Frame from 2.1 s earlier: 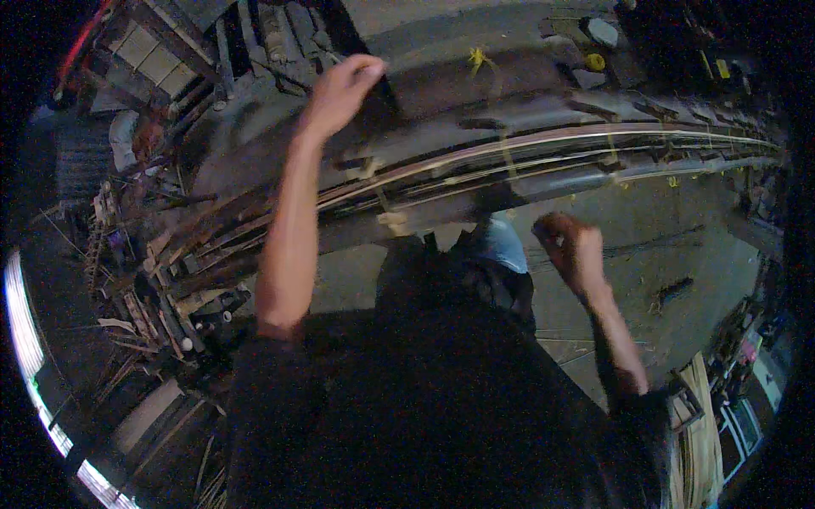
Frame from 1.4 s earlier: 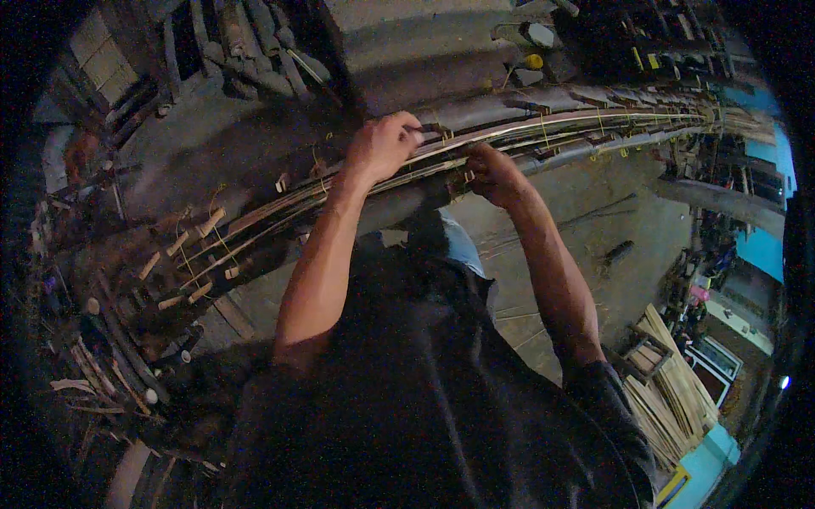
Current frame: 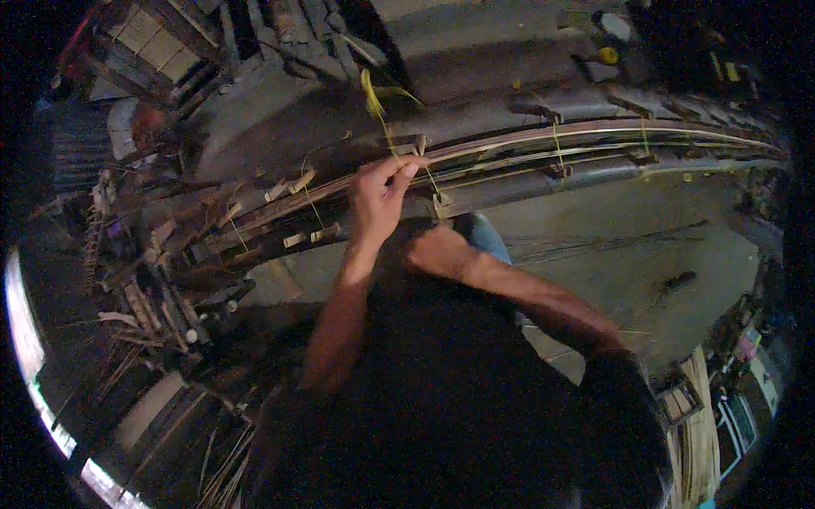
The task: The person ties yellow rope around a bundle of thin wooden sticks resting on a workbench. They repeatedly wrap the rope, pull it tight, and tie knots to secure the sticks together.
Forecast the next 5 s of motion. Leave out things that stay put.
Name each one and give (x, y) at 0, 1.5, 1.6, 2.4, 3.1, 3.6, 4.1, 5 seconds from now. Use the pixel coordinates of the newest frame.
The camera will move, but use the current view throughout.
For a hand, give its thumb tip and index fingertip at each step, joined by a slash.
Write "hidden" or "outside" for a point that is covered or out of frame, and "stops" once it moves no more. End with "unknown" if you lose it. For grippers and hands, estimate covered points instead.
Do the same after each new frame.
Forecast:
yellow rope: (429, 181) (412, 184) (412, 184) hidden hidden hidden hidden hidden
yellow rope: (313, 210) (318, 214) (321, 223) (304, 221) (289, 219) stops
yellow rope: (239, 237) (239, 237) (239, 237) (180, 275) (241, 240) (234, 233) stops
yellow rope: hidden (205, 257) (205, 257) (205, 257) (205, 257) (205, 257) (202, 208) (225, 225)
left hand: (419, 164)/(423, 164) (311, 203)/(318, 201) (299, 195)/(311, 199) (250, 230)/(252, 222) (220, 229)/(232, 227) (195, 172)/(202, 162) (230, 224)/(232, 219) (217, 127)/(223, 131)
right hand: (414, 261)/(421, 256) (327, 282)/(332, 275) (328, 290)/(336, 287) (196, 287)/(193, 277) (270, 286)/(279, 285) (261, 293)/(257, 277) (184, 204)/(192, 195) (238, 298)/(235, 286)

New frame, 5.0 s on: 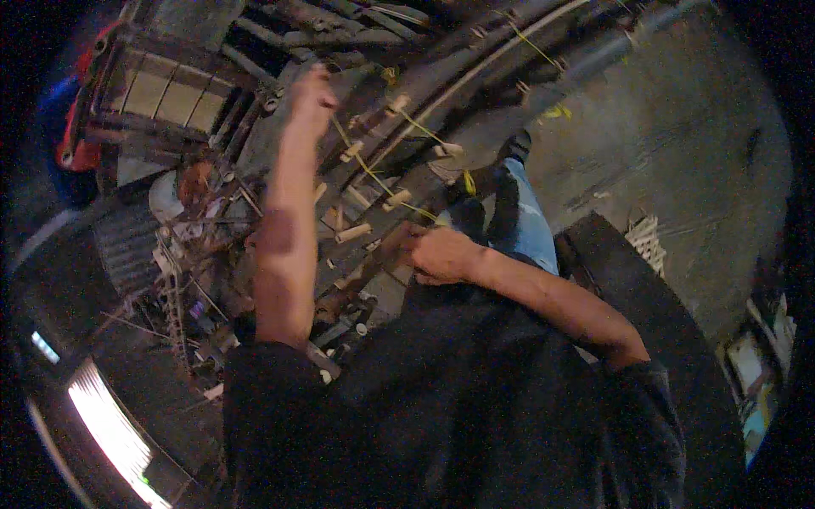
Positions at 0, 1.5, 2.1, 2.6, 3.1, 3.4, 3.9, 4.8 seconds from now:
long thin wooden stick: hidden (641, 153) (750, 124) hidden outside hidden hidden hidden
left hand: (317, 65)/(325, 69) (683, 25)/(690, 1) (676, 130)/(670, 99) (601, 93)/(599, 92) (455, 111)/(442, 103) (356, 118)/(352, 109) unknown
right hand: (416, 269)/(407, 255) (641, 154)/(638, 156) (738, 136)/(737, 139) unknown

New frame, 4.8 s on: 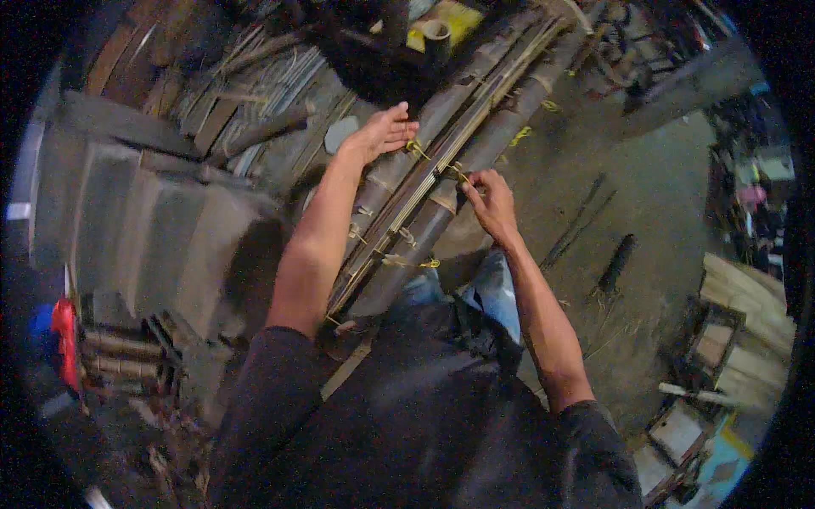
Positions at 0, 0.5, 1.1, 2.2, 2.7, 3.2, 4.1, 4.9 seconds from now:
yellow rope: hidden hidden (532, 55) (519, 30) (536, 54) (535, 42) stops
yellow rope: hidden hidden hidden hidden (559, 10) (559, 10) (529, 28) (551, 25)
left hand: (407, 104)/(408, 117) (347, 150)/(328, 150) (515, 67)/(504, 75) (528, 61)/(519, 60) (507, 23)/(510, 31) (504, 17)/(489, 29) (556, 40)/(553, 40) (485, 3)/(482, 9)
right hand: (468, 188)/(473, 181) (489, 188)/(478, 184) (578, 6)/(574, 6) (485, 14)/(464, 11) (553, 132)/(539, 131) (613, 123)/(606, 112) (514, 6)/(500, 6) (577, 21)/(572, 17)

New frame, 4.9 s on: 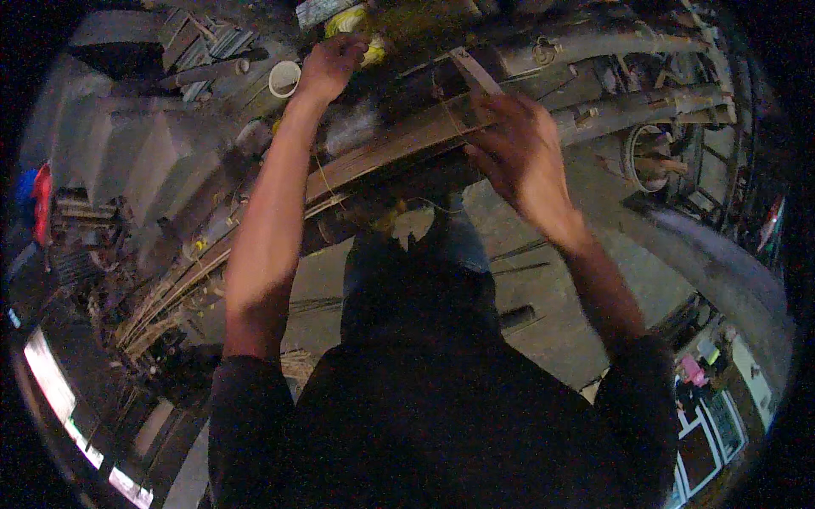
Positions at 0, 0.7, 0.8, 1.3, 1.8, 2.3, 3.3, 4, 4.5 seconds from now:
yellow rope: (246, 224) (246, 224) (246, 224) (246, 224) (254, 291) (284, 224) (209, 259) stops
left hand: (367, 43)/(373, 46) (336, 169)/(321, 130) (234, 195)/(220, 169) (264, 232)/(257, 219) (265, 224)/(267, 222) (259, 127)/(267, 128) (226, 254)/(226, 253) (173, 226)/(193, 229) (193, 241)/(201, 233)
right hand: (492, 147)/(485, 135) (533, 188)/(533, 169) (496, 239)/(498, 221) (224, 271)/(223, 263) (239, 259)/(232, 243) (298, 293)/(283, 284) (186, 258)/(183, 249) (242, 300)/(237, 291) (245, 317)/(232, 301)

